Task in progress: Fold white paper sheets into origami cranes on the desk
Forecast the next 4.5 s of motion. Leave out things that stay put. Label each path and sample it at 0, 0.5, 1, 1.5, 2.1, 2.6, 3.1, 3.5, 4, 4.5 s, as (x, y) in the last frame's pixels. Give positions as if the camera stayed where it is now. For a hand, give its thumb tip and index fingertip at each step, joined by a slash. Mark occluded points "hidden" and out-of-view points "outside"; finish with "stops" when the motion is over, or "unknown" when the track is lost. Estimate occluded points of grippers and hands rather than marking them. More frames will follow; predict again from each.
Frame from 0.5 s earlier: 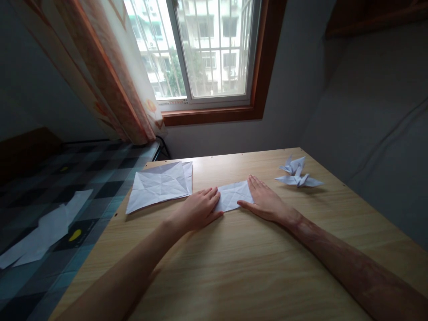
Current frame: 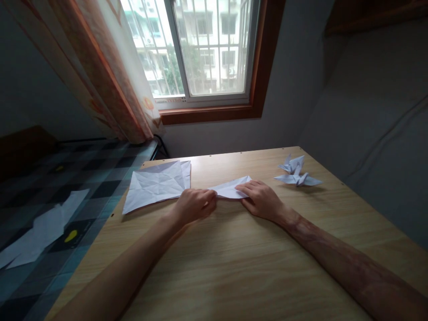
folded white paper sheet: (231, 189) (233, 182) (229, 198) (232, 199) (228, 194) (230, 189) (231, 191) (229, 188) (228, 188) (227, 197)
left hand: (215, 199)/(215, 200) (215, 182)/(212, 180) (222, 207)/(229, 197) (224, 215)/(230, 208) (217, 198)/(212, 207) (220, 195)/(219, 189) (222, 199)/(230, 196) (228, 214)/(232, 192) (229, 222)/(238, 198) (226, 208)/(224, 187)
right hand: (239, 200)/(235, 191) (243, 182)/(238, 174) (236, 205)/(229, 191) (240, 200)/(231, 191) (242, 200)/(235, 200) (240, 195)/(240, 191) (240, 196)/(232, 182) (233, 210)/(227, 188) (236, 191)/(233, 177) (234, 201)/(229, 181)

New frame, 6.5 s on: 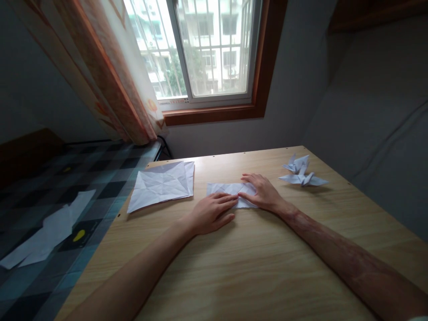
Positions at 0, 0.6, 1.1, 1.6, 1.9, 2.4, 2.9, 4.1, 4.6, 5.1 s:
folded white paper sheet: (233, 194) (232, 196) (237, 197) (239, 199) (238, 199) (238, 201) (240, 204) (227, 176) (233, 197) (230, 199)
left hand: (234, 217)/(243, 203) (223, 198)/(214, 177) (232, 213)/(238, 198) (229, 206)/(238, 195) (230, 214)/(237, 193) (223, 207)/(232, 192) (229, 212)/(231, 203) (224, 188)/(219, 190) (221, 189)/(210, 182) (222, 196)/(220, 185)
right hand: (240, 193)/(240, 180) (238, 197)/(236, 181) (240, 194)/(236, 181) (243, 192)/(236, 182) (242, 193)/(235, 181) (240, 201)/(241, 190) (252, 195)/(236, 186) (240, 189)/(237, 190) (244, 192)/(239, 185) (239, 197)/(230, 195)

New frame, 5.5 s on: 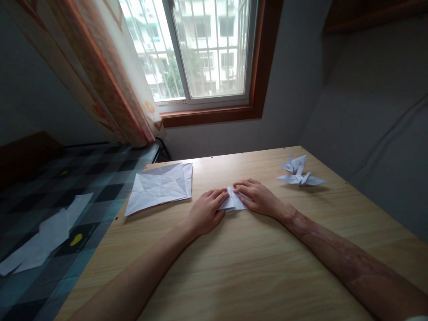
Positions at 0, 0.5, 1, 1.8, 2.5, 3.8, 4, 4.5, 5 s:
left hand: (224, 210)/(232, 196) (228, 209)/(236, 198) (231, 222)/(234, 219) (226, 209)/(229, 209) (215, 199)/(223, 199) stops
right hand: (240, 197)/(233, 194) (238, 199)/(227, 188) (238, 200)/(227, 189) (239, 203)/(226, 192) (239, 200)/(232, 184) (241, 206)/(233, 193) (243, 205)/(233, 194) (241, 201)/(234, 194) (245, 200)/(232, 193)

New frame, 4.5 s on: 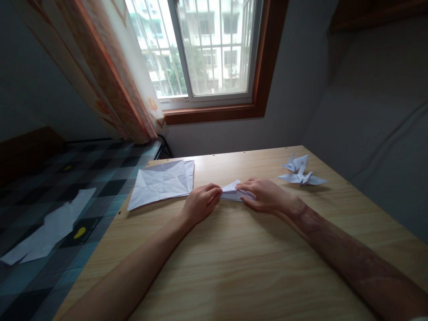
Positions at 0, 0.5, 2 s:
left hand: (220, 195)/(223, 195) (220, 195)/(224, 196) (229, 194)/(226, 200)
right hand: (242, 198)/(235, 192) (246, 198)/(233, 190) (238, 188)/(239, 192)

